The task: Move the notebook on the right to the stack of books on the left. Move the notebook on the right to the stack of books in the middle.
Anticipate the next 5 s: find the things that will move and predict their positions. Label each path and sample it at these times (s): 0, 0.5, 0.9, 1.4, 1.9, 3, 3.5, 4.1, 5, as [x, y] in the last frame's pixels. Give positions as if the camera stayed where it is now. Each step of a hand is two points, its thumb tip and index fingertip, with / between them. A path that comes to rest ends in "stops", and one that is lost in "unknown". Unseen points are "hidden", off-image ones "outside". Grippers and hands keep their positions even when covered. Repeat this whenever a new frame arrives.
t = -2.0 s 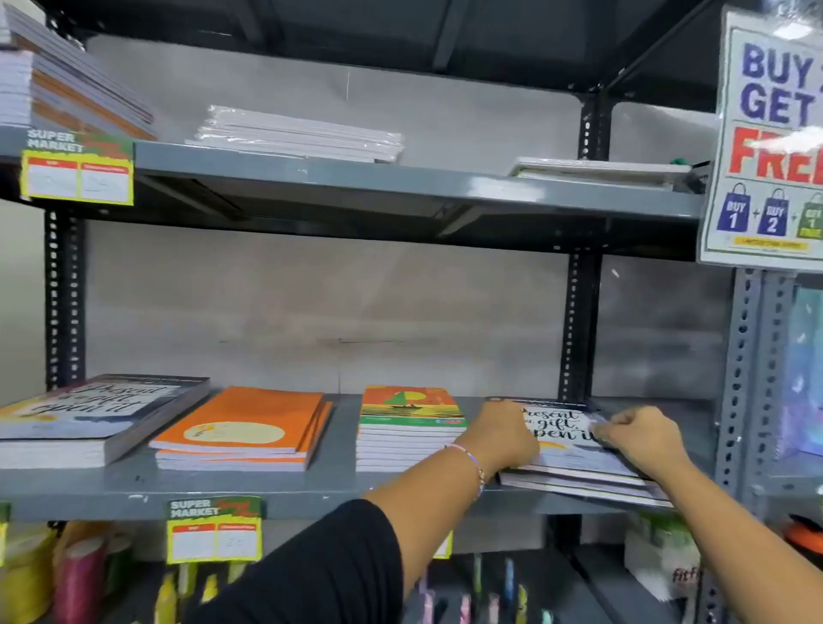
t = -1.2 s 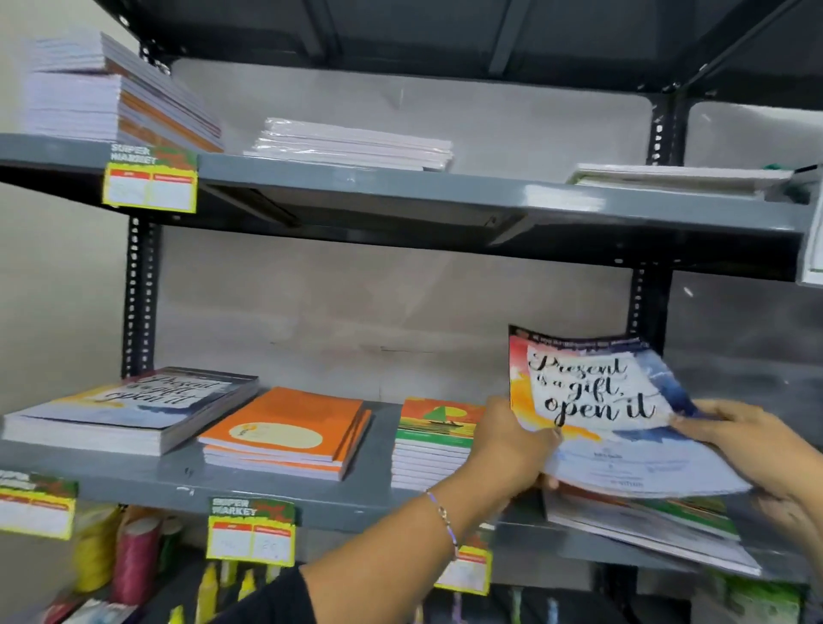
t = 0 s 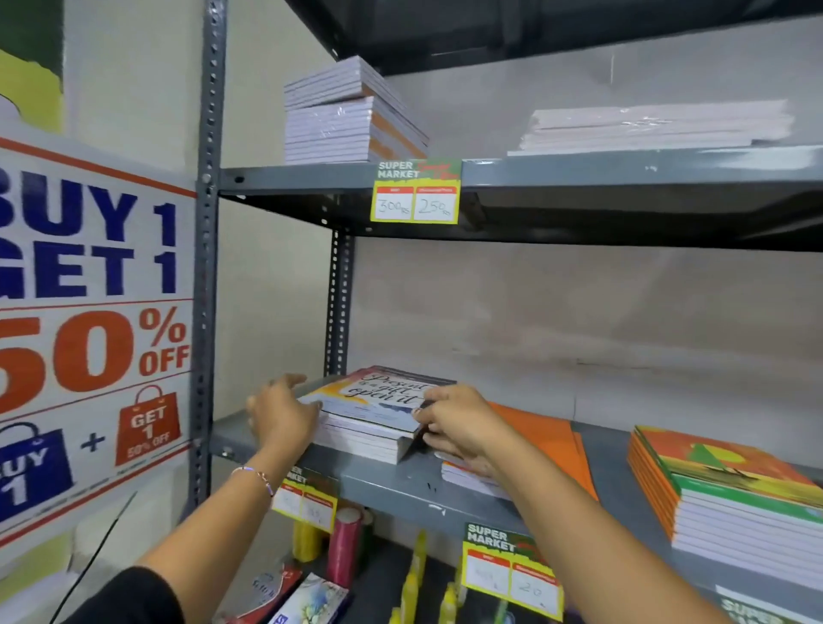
small sailboat-cover notebook: outside outside outside outside [740, 462] stops
orange notebook: hidden outside outside outside outside outside [816, 495] [551, 403] [535, 442]
left hand: [319, 403]/[304, 383] outside outside outside outside outside outside [474, 414]/[478, 423] outside
right hand: [412, 420]/[411, 403] outside outside outside outside outside unknown

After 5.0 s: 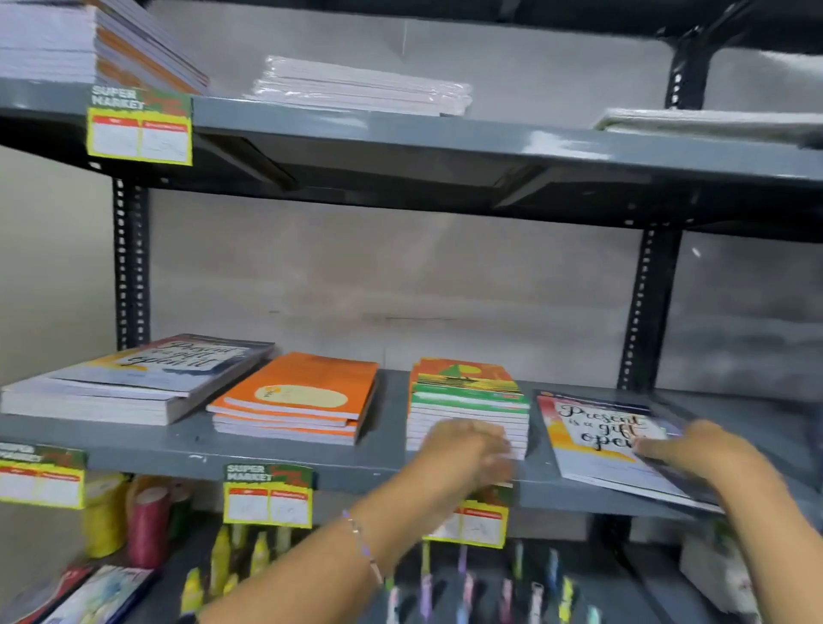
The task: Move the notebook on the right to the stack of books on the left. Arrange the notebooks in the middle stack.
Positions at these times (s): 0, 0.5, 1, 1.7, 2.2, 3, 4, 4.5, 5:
small sailboat-cover notebook: [465, 377] [465, 377] [465, 377] [465, 377] [465, 377] [464, 380] [459, 381] [458, 381] [447, 380]
"Present is a gift" notebook: [615, 444] [661, 420] [533, 301] [163, 351] [174, 354] [165, 358] stops
left hand: [511, 451]/[513, 442] [590, 463]/[568, 451] [425, 368]/[427, 363] [49, 349]/[59, 349] [109, 344]/[111, 330] [428, 400]/[429, 379] [425, 406]/[425, 386] [425, 407]/[424, 387] [283, 369]/[278, 348]
right hand: [630, 447]/[685, 450] [741, 443]/[743, 444] [596, 301]/[561, 291] [191, 367]/[208, 351] [207, 348]/[201, 358] [488, 419]/[485, 395] [498, 419]/[498, 402] [506, 412]/[501, 401] [475, 403]/[473, 391]

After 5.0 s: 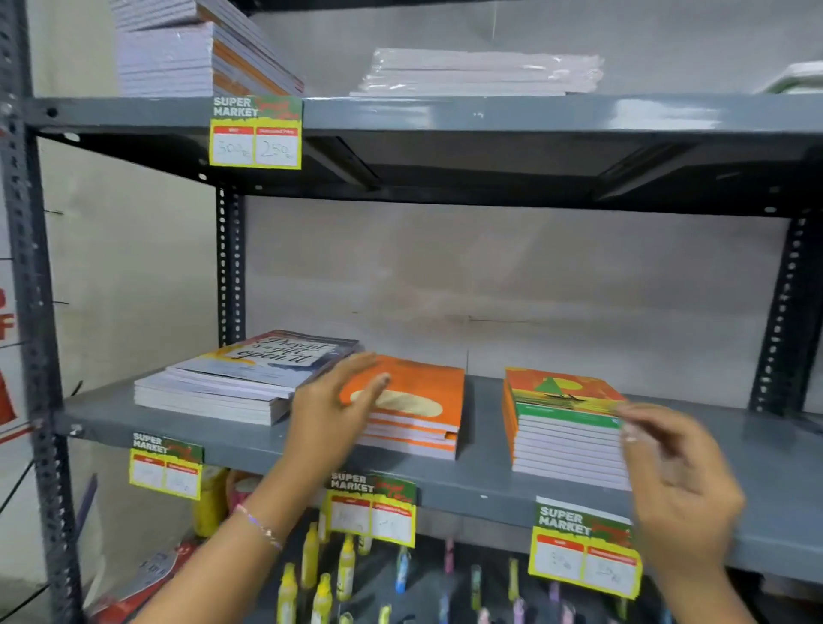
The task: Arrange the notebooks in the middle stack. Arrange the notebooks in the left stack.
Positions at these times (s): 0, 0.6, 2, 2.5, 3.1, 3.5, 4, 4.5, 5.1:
left hand: [388, 378]/[382, 355] [351, 432]/[330, 393] [338, 437]/[326, 395] [338, 434]/[334, 395] [341, 436]/[335, 396] [339, 433]/[331, 393] [337, 428]/[332, 394] [342, 434]/[327, 396] [345, 435]/[338, 411]
right hand: [618, 430]/[611, 415] [425, 452]/[456, 392] [429, 451]/[460, 389] [440, 449]/[448, 422] [438, 448]/[450, 423] [429, 447]/[446, 414] [440, 443]/[448, 416] [437, 451]/[450, 415] [426, 446]/[448, 405]

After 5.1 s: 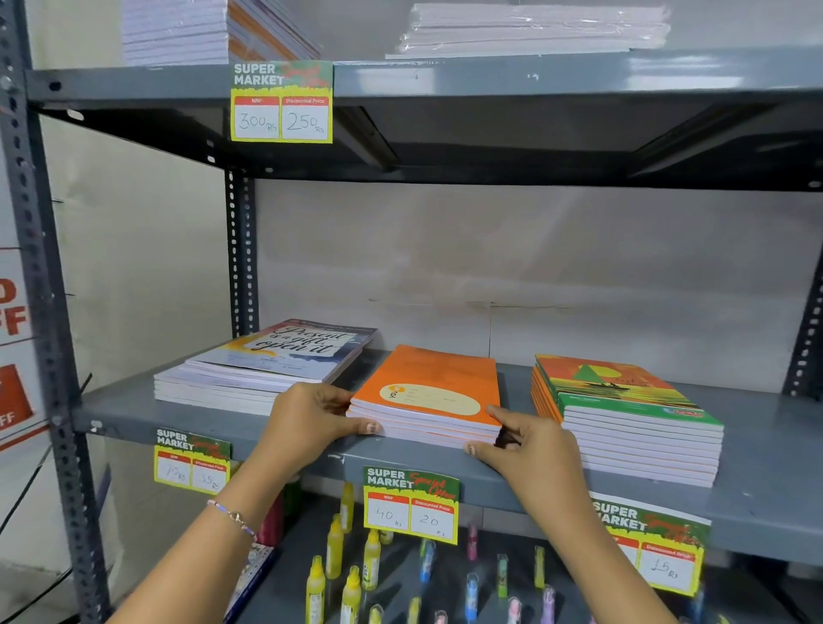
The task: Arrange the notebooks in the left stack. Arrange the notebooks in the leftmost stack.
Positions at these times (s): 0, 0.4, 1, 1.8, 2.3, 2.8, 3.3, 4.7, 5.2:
left hand: [381, 429]/[371, 403] [383, 428]/[353, 385] [377, 427]/[359, 395] [374, 421]/[358, 390] [372, 419]/[361, 389] [367, 410]/[367, 390] [382, 428]/[362, 384] [201, 375]/[198, 361] [197, 378]/[202, 350]
right hand: [467, 439]/[486, 396] [466, 439]/[495, 384] [474, 444]/[487, 414] [475, 437]/[483, 412] [476, 431]/[482, 414] [482, 426]/[485, 414] [471, 444]/[486, 405] [304, 407]/[312, 380] [262, 397]/[300, 361]

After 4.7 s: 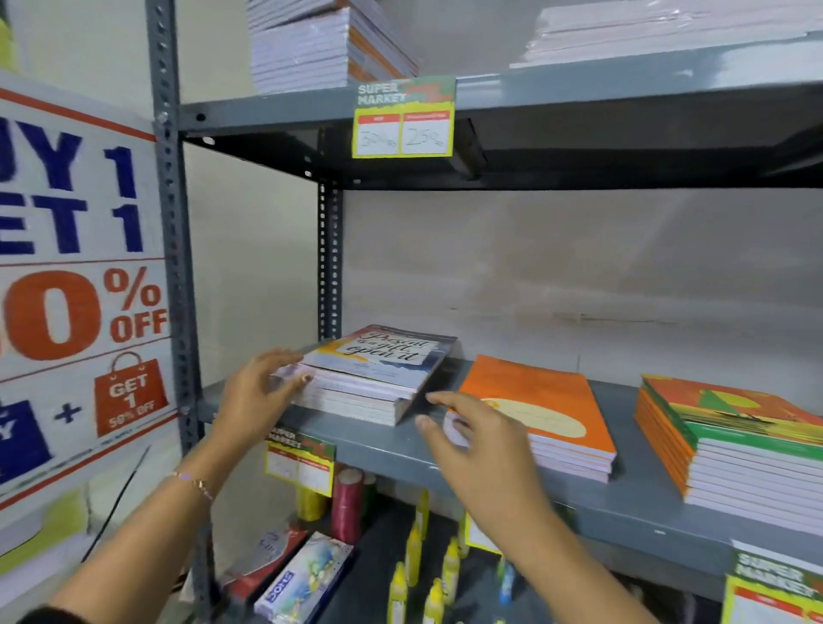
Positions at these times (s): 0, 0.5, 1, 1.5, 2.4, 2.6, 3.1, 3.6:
"Present is a gift" notebook: [379, 354] [371, 353] [365, 357] stops
left hand: [310, 378]/[306, 365] [304, 380]/[306, 353] [294, 385]/[290, 361] [282, 381]/[275, 366] [281, 372]/[282, 363] [280, 371]/[282, 362] [285, 385]/[281, 365] [287, 383]/[282, 366]
right hand: [420, 419]/[424, 391] [364, 403]/[396, 369] [380, 404]/[399, 372] [385, 397]/[397, 369] [379, 395]/[393, 375] stops

